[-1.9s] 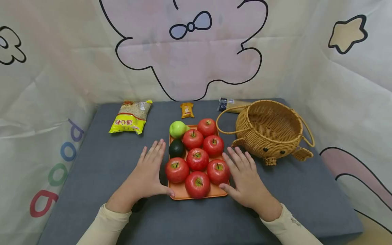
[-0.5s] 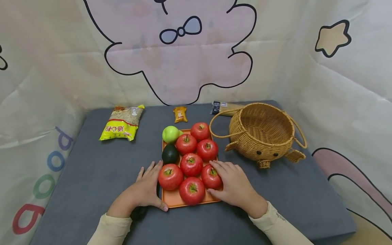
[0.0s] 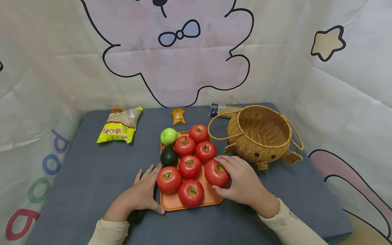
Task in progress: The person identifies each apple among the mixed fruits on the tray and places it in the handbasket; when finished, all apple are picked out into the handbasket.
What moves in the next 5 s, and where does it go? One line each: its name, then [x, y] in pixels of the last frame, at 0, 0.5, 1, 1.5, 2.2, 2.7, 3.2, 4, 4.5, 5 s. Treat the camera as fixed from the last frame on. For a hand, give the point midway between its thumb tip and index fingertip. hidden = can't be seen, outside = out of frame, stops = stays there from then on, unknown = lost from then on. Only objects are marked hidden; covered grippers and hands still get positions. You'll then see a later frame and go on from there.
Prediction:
red apple: [216, 174] [258, 122] [254, 121] [246, 124] [244, 124] [244, 126] [243, 129] stops
right hand: [217, 173] [260, 121] [259, 121] [255, 129] [253, 130] [252, 131] [251, 111] [194, 190] [187, 199] [193, 193]

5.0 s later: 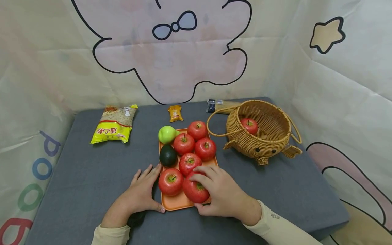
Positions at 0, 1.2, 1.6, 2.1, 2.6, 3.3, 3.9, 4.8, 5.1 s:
red apple: [196, 188] [262, 116] [259, 117] [256, 127] [262, 134] stops
red apple: [205, 149] [205, 149] [205, 149] [205, 149] [205, 149] [203, 150] [227, 129] [252, 112] [250, 114]
right hand: [196, 192] [266, 119] [265, 121] [263, 131] [247, 113] [203, 151] [229, 130] [258, 114] [255, 116]

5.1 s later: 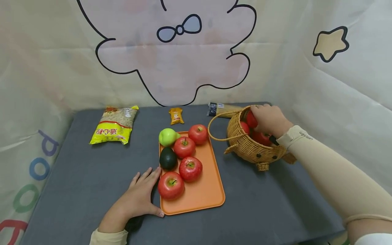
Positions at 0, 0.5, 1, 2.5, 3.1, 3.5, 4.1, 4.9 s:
red apple: [252, 118] [250, 122] [250, 125] [260, 127] stops
red apple: [190, 169] [190, 169] [190, 169] [190, 171] [189, 171] [189, 172] [233, 138] [253, 135]
right hand: [257, 121] [256, 123] [254, 127] [189, 175] [188, 177] [187, 177] [233, 139] [255, 138]

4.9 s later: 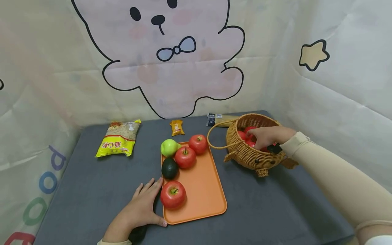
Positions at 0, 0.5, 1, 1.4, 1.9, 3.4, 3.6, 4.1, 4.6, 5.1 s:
red apple: [185, 157] [185, 157] [185, 157] [183, 157] [185, 153] [255, 134] stops
red apple: [198, 144] [198, 144] [198, 144] [198, 144] [198, 144] [198, 144] [198, 144] [193, 146] [197, 134] [259, 116]

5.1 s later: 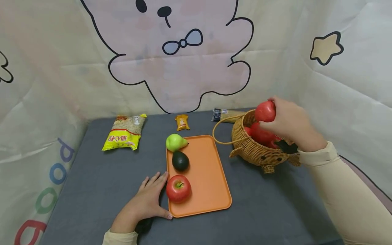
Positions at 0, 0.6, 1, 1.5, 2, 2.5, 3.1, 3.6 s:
red apple: [265, 112] [273, 135] [269, 134] [270, 136] [267, 137] stops
red apple: [178, 189] [178, 189] [178, 189] [178, 189] [178, 189] [177, 192] [184, 180] hidden
right hand: [267, 112] [273, 135] [269, 134] [272, 137] [252, 130] [171, 195] [186, 178] unknown

